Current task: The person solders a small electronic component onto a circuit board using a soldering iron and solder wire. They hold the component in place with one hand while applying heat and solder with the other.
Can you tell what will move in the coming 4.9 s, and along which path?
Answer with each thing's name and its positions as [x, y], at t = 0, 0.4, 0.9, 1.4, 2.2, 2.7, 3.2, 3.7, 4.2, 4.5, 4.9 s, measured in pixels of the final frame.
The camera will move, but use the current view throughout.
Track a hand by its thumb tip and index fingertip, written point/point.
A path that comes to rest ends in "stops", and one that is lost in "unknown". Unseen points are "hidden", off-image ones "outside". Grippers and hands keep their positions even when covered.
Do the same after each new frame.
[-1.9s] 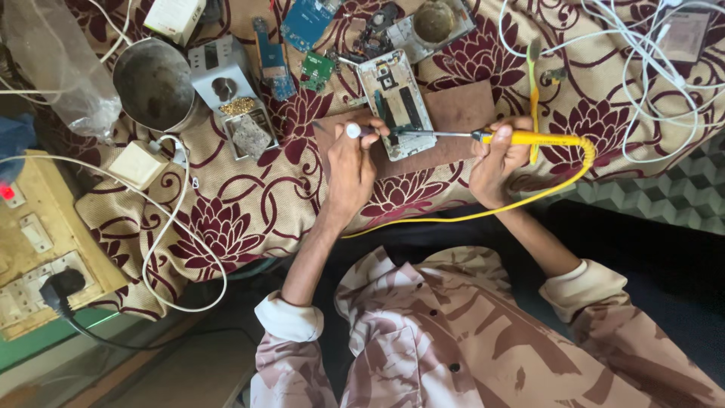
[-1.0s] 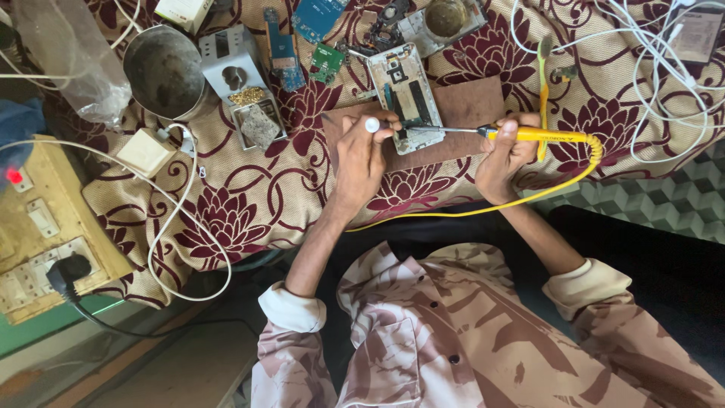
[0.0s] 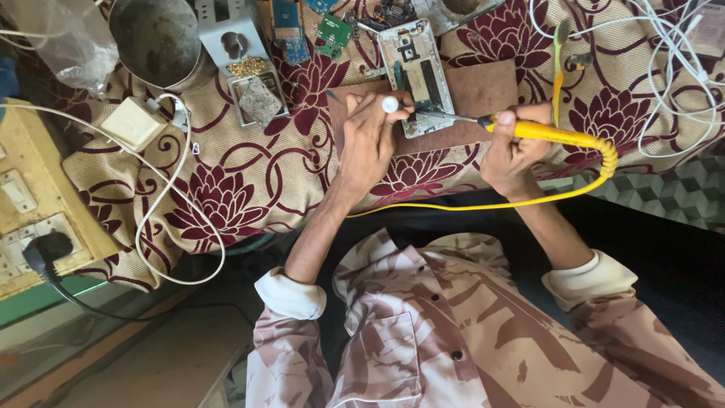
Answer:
yellow soldering iron: [510, 127] [490, 122] [485, 115] [528, 108] [538, 127] [540, 131] [543, 122] [545, 119] [530, 61] [525, 81] [524, 50]
purple screwdriver with white cap: [395, 107] [392, 103] [365, 79] [406, 87] [391, 88] [409, 102] [394, 83] [381, 78] [354, 92] [358, 99] [326, 106]
small narrow teal circuit board: [407, 91] [402, 93] [408, 94] [426, 102] [438, 104] [433, 97] [432, 91] [426, 98] stops
left hand: [397, 111]/[407, 106] [389, 110]/[403, 102] [369, 78]/[393, 72] [390, 99]/[412, 87] [399, 91]/[410, 79] [386, 108]/[413, 83] [393, 88]/[409, 79] [392, 79]/[401, 66] [363, 91]/[368, 68] [365, 101]/[370, 82] [333, 109]/[335, 90]
right hand: [505, 114]/[510, 117] [476, 110]/[487, 115] [470, 102]/[480, 111] [525, 94]/[526, 102] [542, 118]/[538, 119] [540, 128]/[542, 120] [544, 129]/[549, 114] [553, 125]/[550, 108] [557, 50]/[529, 60] [545, 74]/[524, 78] [545, 39]/[520, 53]

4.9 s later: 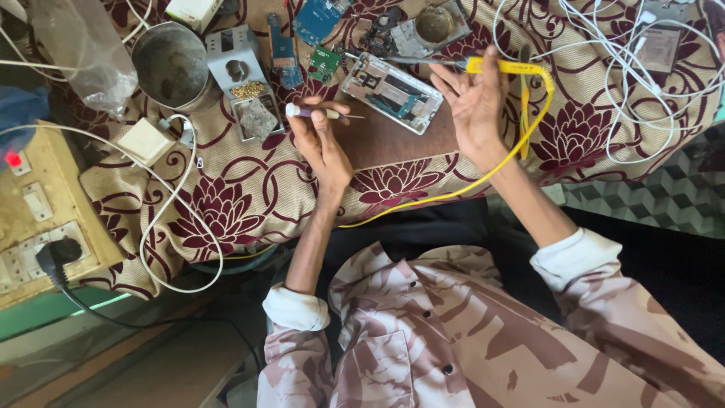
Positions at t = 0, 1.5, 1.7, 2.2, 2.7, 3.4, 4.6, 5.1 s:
yellow soldering iron: [480, 65] [489, 119] [494, 123] [499, 131] [496, 131] [502, 128] [506, 2] [490, 1]
purple screwdriver with white cap: [310, 112] [377, 122] [378, 125] [355, 118] [361, 123] stops
opened white phone chassis: [392, 93] [389, 94] [390, 108] stops
small narrow teal circuit board: [397, 107] [393, 113] [397, 124] [394, 132] stops
left hand: [316, 114]/[318, 99] [373, 130]/[387, 121] [374, 131]/[388, 129] [362, 117]/[370, 118] [362, 123]/[373, 119] [357, 136]/[372, 126] [363, 135]/[371, 126] [367, 137]/[374, 128]
right hand: [495, 54]/[479, 68] [496, 108]/[491, 114] [502, 111]/[496, 117] [512, 118]/[503, 126] [508, 117]/[500, 125] [517, 113]/[506, 121] outside outside/[477, 2]

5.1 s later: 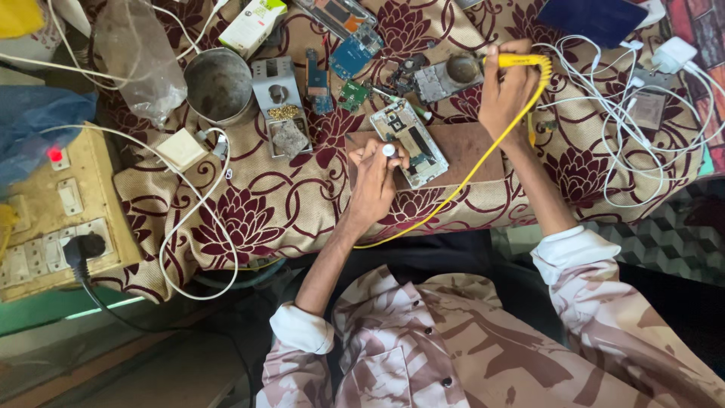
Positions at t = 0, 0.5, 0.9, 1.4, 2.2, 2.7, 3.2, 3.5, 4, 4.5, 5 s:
yellow soldering iron: [506, 60] [509, 55] [518, 64] [511, 60] [527, 47] [525, 46] [558, 94] [521, 151] [507, 163] [504, 165] [501, 168]
left hand: [393, 164]/[401, 157] [392, 164]/[401, 156] [391, 162]/[399, 158] [390, 158]/[401, 153] [391, 155]/[399, 154] [392, 155]/[401, 152] [391, 155]/[400, 153] [391, 154]/[399, 151] [393, 155]/[399, 150] [396, 148]/[402, 148] [398, 148]/[403, 149]
right hand: [495, 52]/[495, 60] [495, 48]/[498, 56] [505, 54]/[508, 65] [503, 44]/[504, 58] [515, 36]/[513, 52] [510, 39]/[509, 52] [582, 87]/[555, 89] [548, 140]/[527, 144] [521, 156]/[511, 158] [514, 156]/[507, 161] [510, 159]/[507, 165]

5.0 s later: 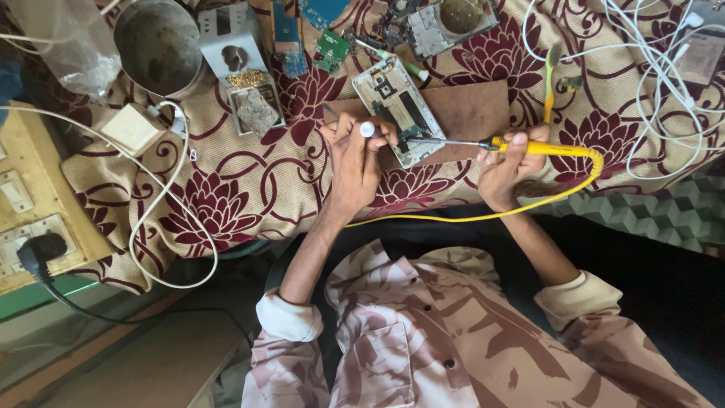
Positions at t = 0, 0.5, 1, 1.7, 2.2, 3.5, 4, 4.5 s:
yellow soldering iron: [507, 145] [507, 140] [509, 142] [510, 144] [508, 149] [521, 126] [513, 144] [512, 147]
right hand: [519, 136]/[515, 140] [529, 124]/[527, 124] [528, 130]/[520, 133] [529, 131]/[521, 135] [520, 138]/[512, 144] [553, 118]/[537, 116] [533, 136]/[520, 133] [524, 134]/[517, 139]

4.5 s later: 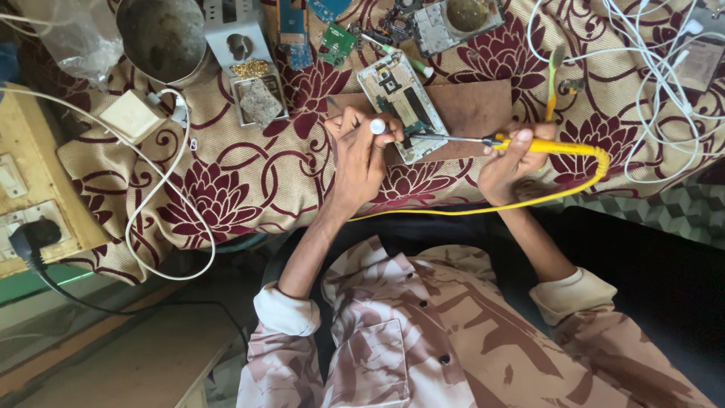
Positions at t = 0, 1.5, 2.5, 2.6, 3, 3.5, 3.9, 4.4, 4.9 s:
yellow soldering iron: [514, 144] [494, 151] [526, 129] [528, 130] [514, 144] [512, 145] [511, 146] [512, 148] [509, 157]
right hand: [526, 131]/[519, 136] [492, 132]/[501, 146] [552, 125]/[538, 122] [554, 124]/[538, 121] [536, 137]/[525, 135] [530, 139]/[523, 137] [531, 141]/[523, 140] [529, 141]/[522, 145] [514, 150]/[518, 153]

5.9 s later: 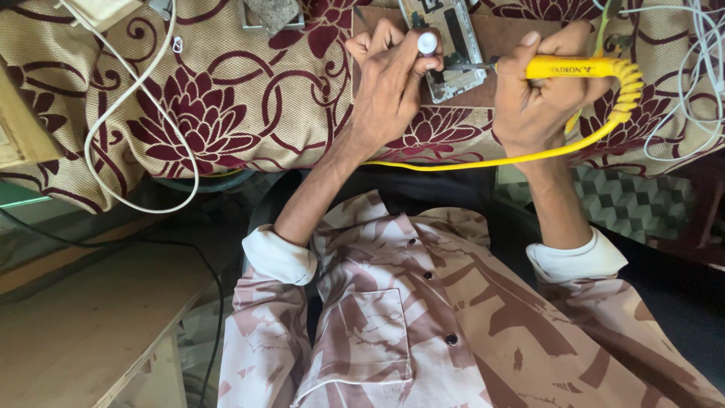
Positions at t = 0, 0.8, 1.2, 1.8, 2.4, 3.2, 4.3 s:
yellow soldering iron: [532, 67] [531, 65] [528, 75] [531, 84] [530, 89] [524, 88] [600, 81]
right hand: [522, 42]/[531, 68] [540, 32]/[537, 80] [548, 20]/[539, 72] [515, 52]/[528, 66] [520, 71]/[525, 75] [518, 63]/[527, 93] [625, 80]/[602, 83]

